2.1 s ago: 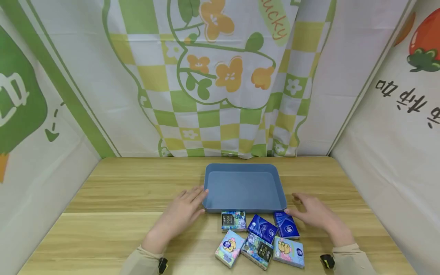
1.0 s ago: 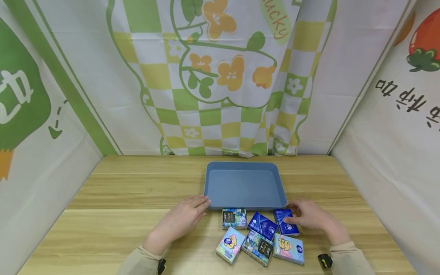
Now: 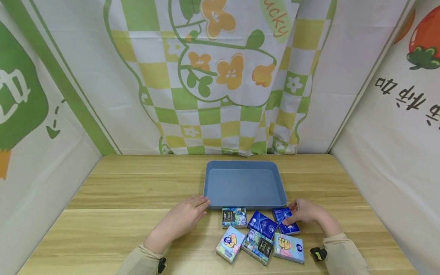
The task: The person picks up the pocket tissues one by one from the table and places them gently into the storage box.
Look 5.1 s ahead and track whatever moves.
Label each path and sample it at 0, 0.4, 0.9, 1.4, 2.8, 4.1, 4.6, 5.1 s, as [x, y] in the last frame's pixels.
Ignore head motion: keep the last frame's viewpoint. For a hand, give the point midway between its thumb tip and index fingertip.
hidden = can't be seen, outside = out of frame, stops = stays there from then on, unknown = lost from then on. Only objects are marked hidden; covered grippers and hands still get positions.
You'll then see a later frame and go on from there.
dark blue pocket tissue pack: [287, 222] [287, 221] [287, 221] [291, 219] [296, 193] [271, 181] [265, 180] [260, 176]
right hand: [279, 214] [280, 215] [280, 216] [284, 211] [289, 187] [264, 176] [259, 175] [253, 172]

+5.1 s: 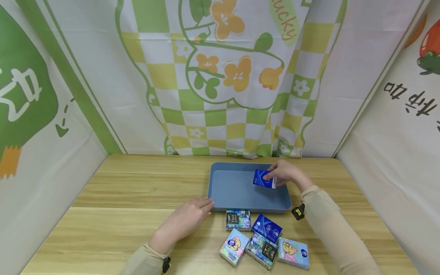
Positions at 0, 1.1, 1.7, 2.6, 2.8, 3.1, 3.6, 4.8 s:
dark blue pocket tissue pack: [265, 179] [243, 173] [234, 172] [226, 172] [224, 173] stops
right hand: [258, 175] [237, 168] [229, 168] [223, 167] [221, 167] [221, 167] [222, 167] [223, 171]

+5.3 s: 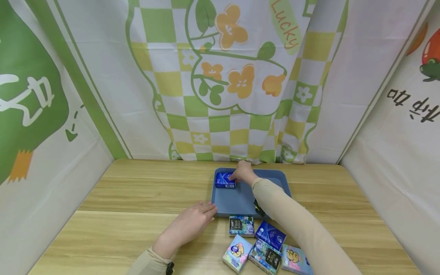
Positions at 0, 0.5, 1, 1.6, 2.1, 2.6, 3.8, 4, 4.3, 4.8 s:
right hand: [227, 175] [227, 176] [227, 177] [226, 177] [226, 177] [228, 177] [237, 182] [240, 184] [247, 188] [256, 196]

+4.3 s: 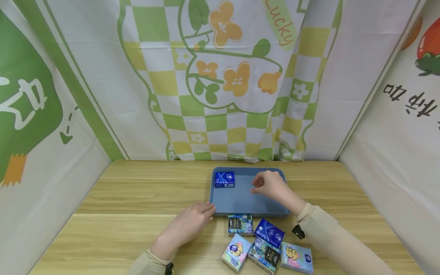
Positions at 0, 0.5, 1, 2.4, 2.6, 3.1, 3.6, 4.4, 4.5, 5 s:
right hand: [244, 187] [253, 195] [262, 206] [265, 229] [265, 229] [265, 231] [264, 232] [263, 230] [264, 230] [264, 226]

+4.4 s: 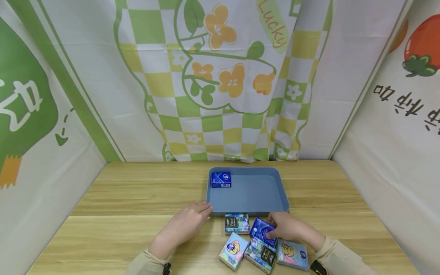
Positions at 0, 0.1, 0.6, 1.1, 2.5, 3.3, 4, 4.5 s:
dark blue pocket tissue pack: [264, 231] [264, 231] [264, 230] [263, 227] [262, 208] [260, 195] [258, 185] [257, 180]
right hand: [259, 229] [260, 228] [260, 224] [259, 221] [258, 201] [257, 188] [255, 179] [254, 174]

